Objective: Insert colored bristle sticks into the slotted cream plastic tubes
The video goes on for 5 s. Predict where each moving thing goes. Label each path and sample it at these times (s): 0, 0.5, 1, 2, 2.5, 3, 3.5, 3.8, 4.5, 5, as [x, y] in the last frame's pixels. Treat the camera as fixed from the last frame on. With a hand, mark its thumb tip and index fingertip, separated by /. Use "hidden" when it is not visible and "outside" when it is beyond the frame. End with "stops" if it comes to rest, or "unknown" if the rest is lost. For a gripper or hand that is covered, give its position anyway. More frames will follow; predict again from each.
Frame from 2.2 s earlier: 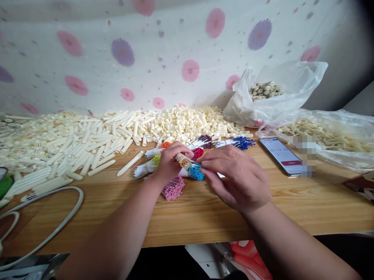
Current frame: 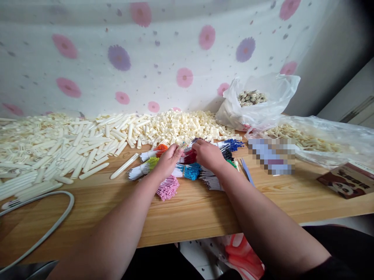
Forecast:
slotted cream plastic tube: [178, 148] [178, 154] [170, 151] [179, 160] [178, 160] [183, 154] [184, 150] [184, 147] [175, 144] [176, 153]
maroon-tipped stick: hidden hidden hidden hidden hidden hidden hidden hidden [197, 143] [187, 154]
left hand: [183, 148]/[184, 153] [192, 161]/[190, 162] [189, 157]/[189, 161] [185, 157]/[187, 159] [184, 157]/[186, 159] [189, 158]/[189, 148] [184, 152]/[185, 147] [181, 148]/[180, 146] [177, 145]/[177, 150] [191, 159]/[188, 163]
right hand: [197, 152]/[195, 152] [198, 154]/[194, 157] [191, 154]/[190, 153] [192, 163]/[188, 161] [195, 161]/[191, 160] [194, 155]/[191, 156] [196, 151]/[194, 152] [201, 143]/[197, 143] [206, 141]/[208, 142] [195, 156]/[191, 156]

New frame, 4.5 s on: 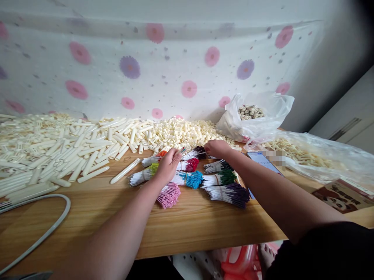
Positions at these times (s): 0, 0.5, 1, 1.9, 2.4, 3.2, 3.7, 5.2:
slotted cream plastic tube: [179, 152] [181, 161] [176, 158] [182, 168] [182, 168] [190, 160] [191, 159] [226, 178]
maroon-tipped stick: [199, 151] [191, 162] [194, 160] [202, 167] [199, 167] [194, 160] hidden hidden
left hand: [181, 152]/[180, 157] [196, 168]/[192, 171] [193, 164]/[191, 167] [193, 165]/[190, 166] [190, 165]/[190, 167] [191, 163]/[190, 158] [190, 161]/[187, 158] [236, 189]/[224, 194]
right hand: [208, 150]/[209, 151] [198, 164]/[195, 164] [201, 160]/[196, 155] [214, 177]/[209, 176] [207, 174]/[201, 172] [202, 162]/[200, 162] [209, 152]/[206, 154] [243, 188]/[246, 192]

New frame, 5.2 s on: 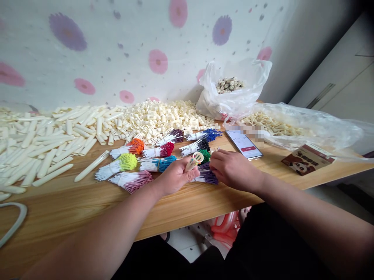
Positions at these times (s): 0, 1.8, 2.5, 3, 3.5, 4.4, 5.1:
slotted cream plastic tube: [194, 161] [182, 166] [188, 171] [194, 161] [194, 158] [194, 152] [179, 143]
purple-tipped stick: [205, 169] [240, 174] [200, 172] [200, 163] hidden hidden hidden
green-tipped stick: hidden hidden hidden hidden hidden [200, 157] [210, 162]
left hand: [202, 171]/[192, 177] [191, 162]/[191, 164] [196, 167]/[194, 168] [192, 164]/[195, 159] [192, 162]/[190, 155] [193, 158]/[192, 161] [187, 153]/[186, 155]
right hand: [213, 168]/[217, 171] [270, 195]/[262, 186] [211, 180]/[199, 180] [210, 164]/[208, 165] [208, 160]/[204, 165] [206, 155]/[207, 158] [227, 152]/[226, 157]

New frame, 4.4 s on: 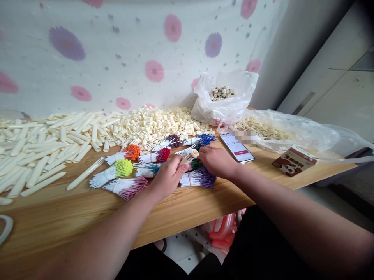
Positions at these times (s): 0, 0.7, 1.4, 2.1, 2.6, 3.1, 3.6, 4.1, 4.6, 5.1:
slotted cream plastic tube: [189, 157] [174, 149] [180, 159] [181, 173] [185, 179] [189, 172] [189, 168] [189, 165] [189, 163] [171, 148]
green-tipped stick: [196, 162] [204, 166] [188, 176] [218, 180] [203, 187] [196, 173] hidden hidden hidden hidden
left hand: [189, 163]/[188, 166] [183, 158]/[181, 160] [192, 171]/[189, 178] [191, 176]/[189, 175] [192, 179]/[188, 183] [191, 182]/[194, 173] [189, 171]/[188, 169] [190, 168]/[187, 167] [189, 166]/[186, 168] [184, 151]/[180, 156]
right hand: [201, 159]/[202, 162] [221, 156]/[220, 161] [199, 168]/[192, 167] [240, 190]/[229, 196] [219, 194]/[206, 200] [205, 174]/[203, 177] [202, 167]/[200, 171] [200, 165]/[199, 169] [199, 163]/[197, 169] [203, 143]/[200, 144]

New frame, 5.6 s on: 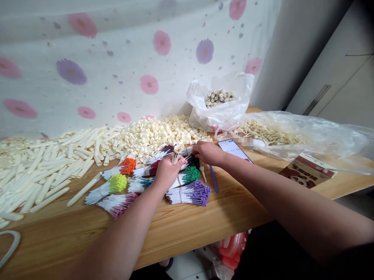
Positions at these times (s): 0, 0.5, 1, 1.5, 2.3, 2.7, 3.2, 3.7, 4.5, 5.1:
slotted cream plastic tube: [176, 154] [180, 157] [184, 160] [187, 165] [180, 172] [181, 179] [182, 180] [184, 181] [193, 180] [169, 157]
black-tipped stick: hidden hidden [195, 156] [190, 173] [193, 181] [210, 171] [189, 218] [183, 196] [197, 184] hidden
left hand: [185, 160]/[185, 163] [185, 161]/[185, 164] [187, 165]/[185, 169] [197, 176]/[195, 177] [200, 181]/[197, 186] [194, 176]/[190, 180] [191, 176]/[193, 180] [193, 178]/[192, 180] [193, 188]/[197, 173] [171, 161]/[177, 164]
right hand: [196, 156]/[194, 157] [208, 145]/[207, 149] [204, 151]/[201, 153] [198, 170]/[193, 174] [201, 180]/[202, 177] [225, 169]/[228, 169] [214, 254]/[198, 270] [197, 206]/[185, 212] [210, 184]/[204, 188] [207, 146]/[205, 149]

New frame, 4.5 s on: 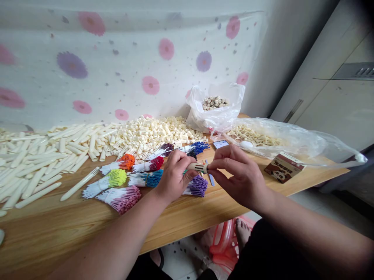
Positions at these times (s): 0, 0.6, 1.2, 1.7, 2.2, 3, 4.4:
slotted cream plastic tube: [197, 167] [174, 149] [176, 148] [177, 152] [189, 162] [181, 159] [184, 168]
dark-blue-tipped stick: hidden hidden [191, 144] [199, 145] [197, 168] [194, 172] [198, 175]
left hand: [198, 173]/[198, 164] [176, 152]/[180, 157] [178, 153]/[181, 156] [180, 152]/[182, 156] [201, 172]/[197, 180] [199, 168]/[196, 174] [191, 164]/[193, 166]
right hand: [212, 168]/[208, 171] [207, 142]/[204, 144] [199, 147]/[196, 146] [211, 143]/[208, 145] [205, 167]/[200, 166] [204, 162]/[198, 158] [215, 185]/[201, 188]

